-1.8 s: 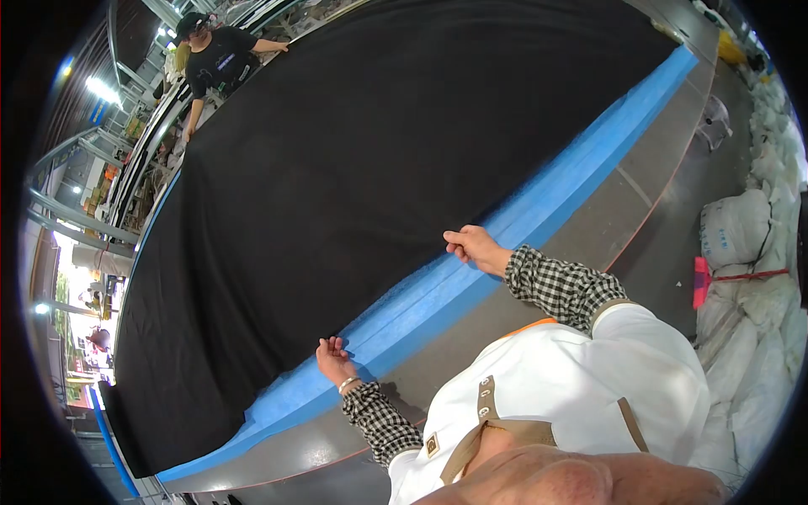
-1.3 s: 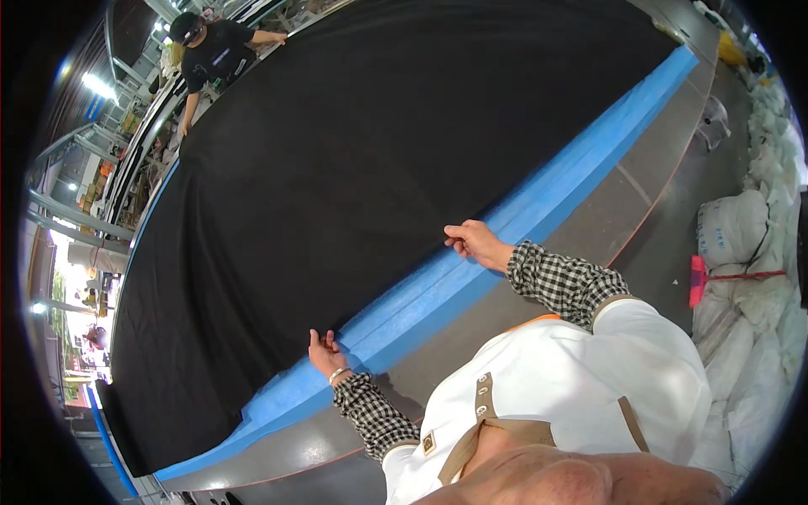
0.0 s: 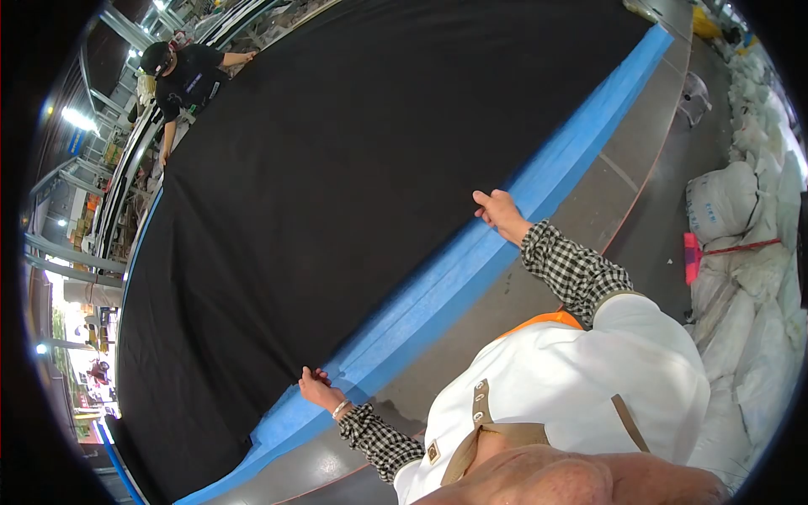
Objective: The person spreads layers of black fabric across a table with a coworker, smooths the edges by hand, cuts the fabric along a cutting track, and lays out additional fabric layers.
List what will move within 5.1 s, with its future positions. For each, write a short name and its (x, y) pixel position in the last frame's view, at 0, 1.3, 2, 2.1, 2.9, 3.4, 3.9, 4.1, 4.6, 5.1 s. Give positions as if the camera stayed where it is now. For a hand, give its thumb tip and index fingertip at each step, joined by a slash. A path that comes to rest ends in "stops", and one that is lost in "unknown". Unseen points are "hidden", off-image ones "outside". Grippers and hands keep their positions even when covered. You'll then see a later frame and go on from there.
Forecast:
large black fabric sheet: (347, 189) (348, 221) (342, 199) (342, 199) (338, 195) (350, 196) (314, 206) (303, 204) (279, 219) (280, 215)
left hand: (302, 368)/(309, 371) (331, 345)/(323, 340) (323, 345)/(321, 347) (324, 345)/(322, 348) (325, 343)/(321, 350) (330, 329)/(304, 321) (325, 329)/(299, 322) (320, 326)/(294, 320) (314, 330)/(291, 325) (320, 341)/(295, 336)
right hand: (474, 191)/(484, 203) (480, 204)/(473, 200) (481, 199)/(481, 201) (483, 200)/(484, 202) (481, 210)/(486, 212) (504, 156)/(519, 133) (447, 129)/(449, 102) (398, 162)/(396, 132) (411, 185)/(408, 157) (412, 182)/(410, 155)

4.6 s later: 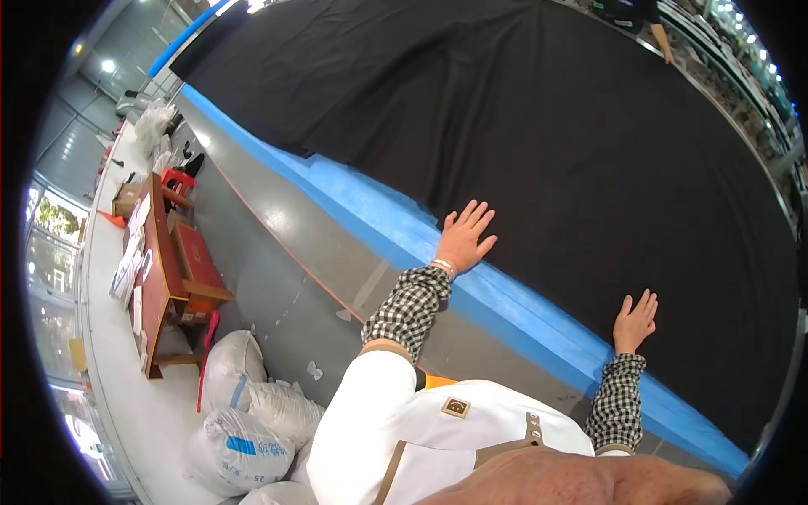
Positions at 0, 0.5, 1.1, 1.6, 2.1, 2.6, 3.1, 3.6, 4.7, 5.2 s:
large black fabric sheet: (543, 145) (547, 146) (527, 137) stops
right hand: (630, 299)/(650, 291) (633, 300)/(652, 292) (624, 297)/(643, 290) (582, 274)/(602, 260) (450, 287)/(462, 267) (393, 267)/(401, 248) (372, 236)/(378, 218) (242, 164)/(240, 156) (245, 150)/(249, 143) (221, 109)/(223, 104)

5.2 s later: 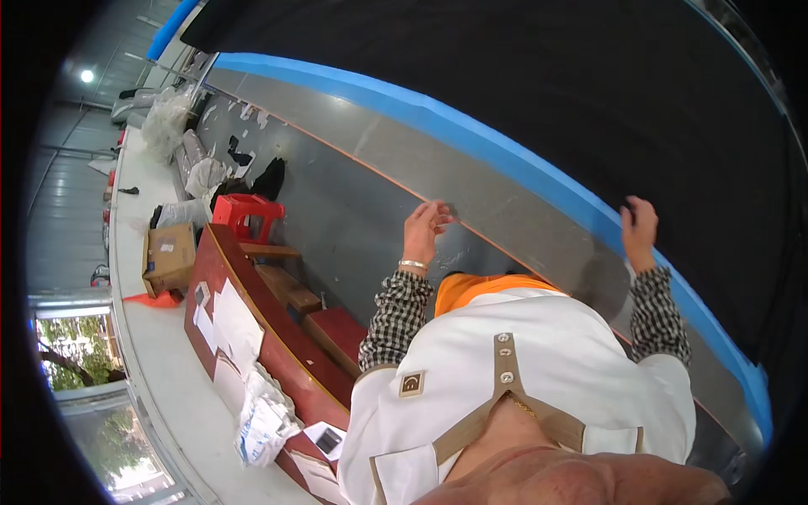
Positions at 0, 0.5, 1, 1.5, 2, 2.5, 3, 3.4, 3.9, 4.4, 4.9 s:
large black fabric sheet: (587, 88) (587, 88) (421, 3) (411, 1) outside (415, 20) (416, 21) (466, 16) (498, 31) (507, 50) (498, 38)
left hand: (433, 204)/(441, 203) (395, 109)/(390, 95) (385, 106)/(387, 90) (384, 95)/(386, 89) (403, 45)/(407, 49) (398, 66)/(403, 67) (389, 64)/(399, 65) (369, 54)/(375, 59) (358, 40)/(368, 42) (335, 48)/(345, 49) (385, 68)/(389, 71)
right hand: (626, 210)/(630, 199) (448, 104)/(452, 87) (422, 99)/(427, 85) (424, 83)/(425, 81) (431, 74)/(435, 75) (564, 143)/(562, 147) (565, 146)/(565, 150) (578, 166)/(576, 166) (559, 132)/(548, 140) (493, 117)/(481, 130) (512, 124)/(504, 136)

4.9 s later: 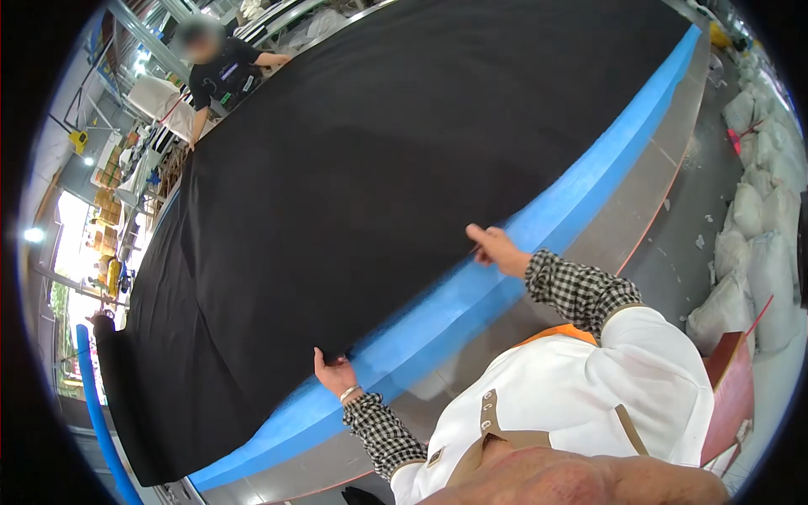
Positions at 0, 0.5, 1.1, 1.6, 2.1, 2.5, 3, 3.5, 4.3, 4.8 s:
large black fabric sheet: (347, 189) (350, 187) (364, 186) (357, 186) (364, 239) (342, 281) (330, 291) (320, 260) (316, 214) (280, 242)
left hand: (314, 349)/(320, 346) (309, 352)/(318, 351) (310, 355)/(320, 355) (320, 353)/(334, 358) (319, 355)/(326, 362) (315, 359)/(319, 360) (311, 361)/(318, 364) (320, 362)/(333, 371) (338, 313)/(313, 305) (322, 323)/(309, 320)
right hand: (469, 227)/(474, 244) (516, 190)/(520, 201) (522, 187)/(527, 198) (516, 200)/(520, 211) (508, 207)/(513, 214) (504, 209)/(512, 215) (506, 209)/(513, 214) (504, 216)/(511, 224) (455, 196)/(457, 174) (452, 194)/(455, 172)

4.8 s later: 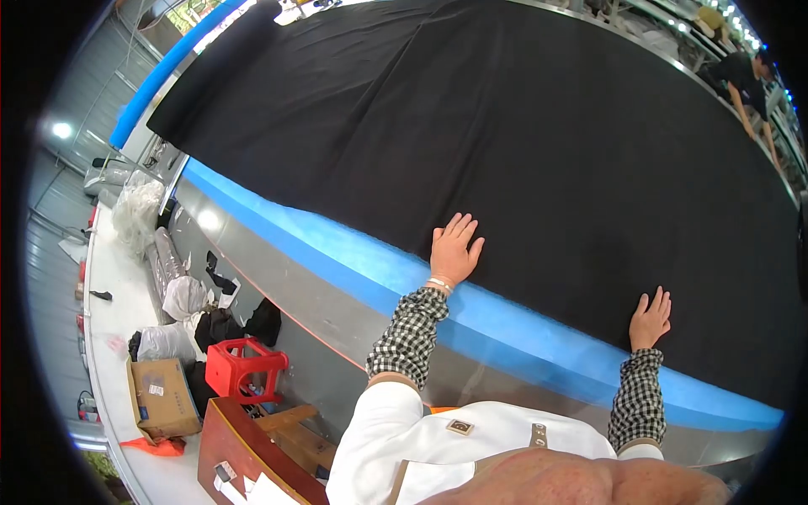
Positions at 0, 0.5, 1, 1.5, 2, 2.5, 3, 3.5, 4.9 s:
large black fabric sheet: (524, 145) (533, 147) (536, 150) (536, 150) (536, 150) (536, 150) (536, 150) (536, 150) (218, 116)
left hand: (481, 239)/(474, 222) (476, 242)/(472, 226) (374, 344)/(359, 326) (379, 351)/(363, 330) (285, 356)/(293, 356) (234, 308)/(240, 309) (215, 322)/(218, 323) (173, 228)/(176, 229) (185, 144)/(186, 150)
right hand: (646, 297)/(662, 288) (644, 299)/(660, 290) (644, 299)/(659, 289) (490, 292)/(504, 270) (355, 279)/(364, 260) (362, 271)/(364, 253) (230, 193)/(230, 178) (233, 193)/(237, 182) (190, 191)/(192, 185)

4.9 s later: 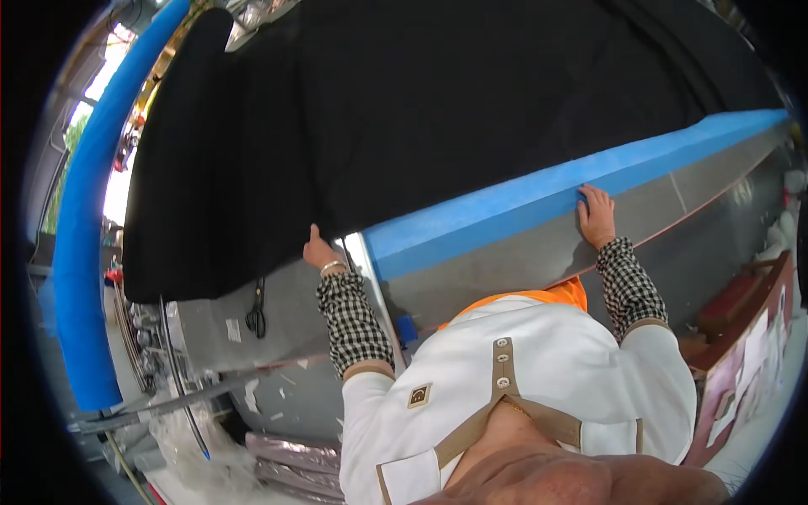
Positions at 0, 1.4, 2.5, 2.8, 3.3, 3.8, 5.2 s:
large black fabric sheet: (429, 101) (479, 67) (463, 86) (461, 87) (454, 84) (443, 91) (431, 93)
left hand: (314, 224)/(322, 237) (272, 200)/(284, 191) (332, 221)/(336, 221) (323, 221)/(329, 219) (313, 218)/(323, 219) (334, 229)/(338, 235) (328, 239)/(319, 241)
right hand: (583, 203)/(583, 189) (564, 130)/(557, 137) (561, 150)/(555, 159) (563, 145)/(567, 154) (565, 146)/(570, 155) (563, 154)/(567, 161) (578, 159)/(579, 145)

